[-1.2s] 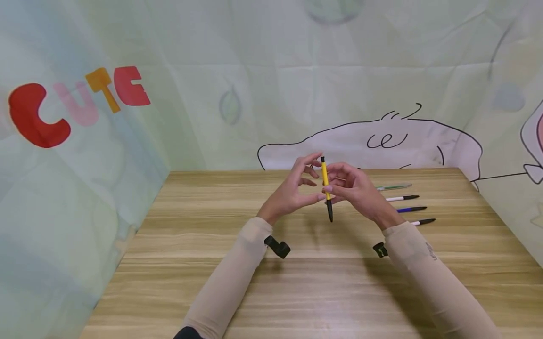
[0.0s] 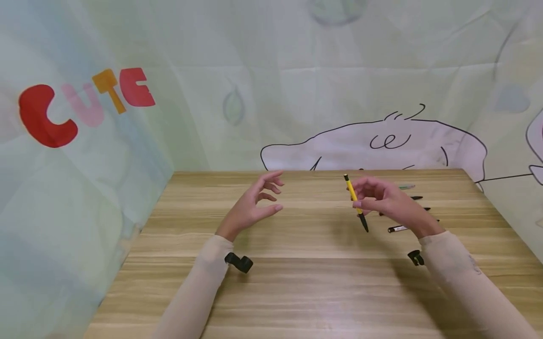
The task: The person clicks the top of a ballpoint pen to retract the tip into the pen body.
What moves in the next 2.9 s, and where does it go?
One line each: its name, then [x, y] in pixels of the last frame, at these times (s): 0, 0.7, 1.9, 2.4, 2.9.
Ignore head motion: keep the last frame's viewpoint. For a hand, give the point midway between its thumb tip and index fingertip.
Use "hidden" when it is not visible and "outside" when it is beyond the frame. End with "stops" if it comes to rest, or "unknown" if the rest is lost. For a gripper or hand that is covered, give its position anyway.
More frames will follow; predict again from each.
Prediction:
yellow and black ballpoint pen: [356, 202] [388, 222] [419, 246] stops
left hand: [273, 190] [258, 194] [247, 198] stops
right hand: [340, 198] [373, 220] [403, 246] stops

